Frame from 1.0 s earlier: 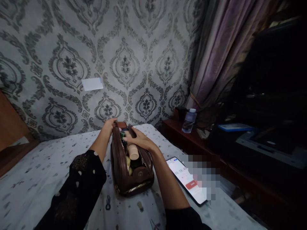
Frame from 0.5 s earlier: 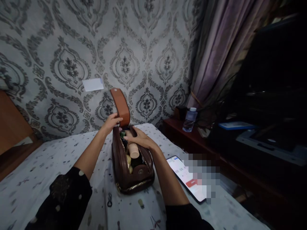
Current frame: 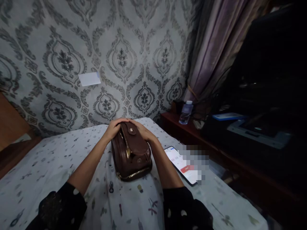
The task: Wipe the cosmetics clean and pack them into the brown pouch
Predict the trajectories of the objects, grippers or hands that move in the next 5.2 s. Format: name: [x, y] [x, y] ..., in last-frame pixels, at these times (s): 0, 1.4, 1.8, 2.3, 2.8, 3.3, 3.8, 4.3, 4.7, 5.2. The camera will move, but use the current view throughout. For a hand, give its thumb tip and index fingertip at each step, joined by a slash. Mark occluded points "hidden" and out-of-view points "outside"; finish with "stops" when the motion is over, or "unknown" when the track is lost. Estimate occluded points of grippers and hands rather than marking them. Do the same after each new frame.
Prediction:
left hand: [122, 124]/[129, 122] [135, 158]/[136, 146] [131, 153]/[135, 147] [133, 155]/[118, 134] [129, 156]/[120, 135] [116, 120]/[114, 121] [118, 120]/[117, 121] [118, 115]/[117, 114] [123, 114]/[122, 114] [129, 114]/[127, 114]
right hand: [127, 129]/[123, 119] [140, 147]/[137, 136] [137, 148]/[136, 134] [122, 140]/[133, 127] [121, 144]/[133, 128] [123, 143]/[127, 130] [118, 146]/[127, 131] stops

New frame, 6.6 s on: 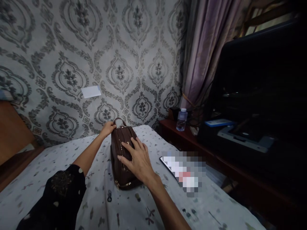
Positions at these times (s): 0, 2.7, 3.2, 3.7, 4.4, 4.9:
right hand: [119, 156]/[122, 143] [126, 161]/[126, 148] stops

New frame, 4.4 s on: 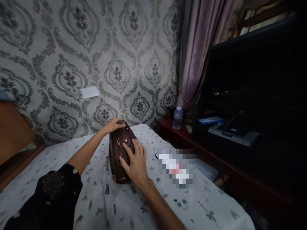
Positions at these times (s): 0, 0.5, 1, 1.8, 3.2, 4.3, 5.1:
left hand: [125, 125]/[123, 126] [117, 126]/[116, 125] [126, 127]/[123, 126] [126, 129]/[124, 128] [130, 129]/[126, 132] [117, 134]/[113, 136] [119, 140]/[113, 142]

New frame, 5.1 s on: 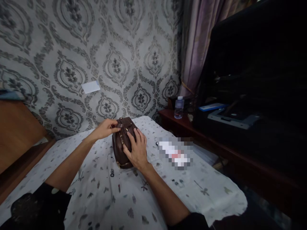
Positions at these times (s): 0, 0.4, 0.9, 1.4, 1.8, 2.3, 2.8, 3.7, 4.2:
left hand: [120, 129]/[115, 131] [123, 123]/[123, 124] [131, 121]/[129, 123] unknown
right hand: [125, 144]/[127, 132] [131, 140]/[136, 129] [132, 138]/[135, 129] [134, 136]/[141, 130] [130, 137]/[139, 129] [127, 139]/[135, 129] [132, 138]/[138, 129] [133, 138]/[140, 131] [128, 139]/[142, 132]

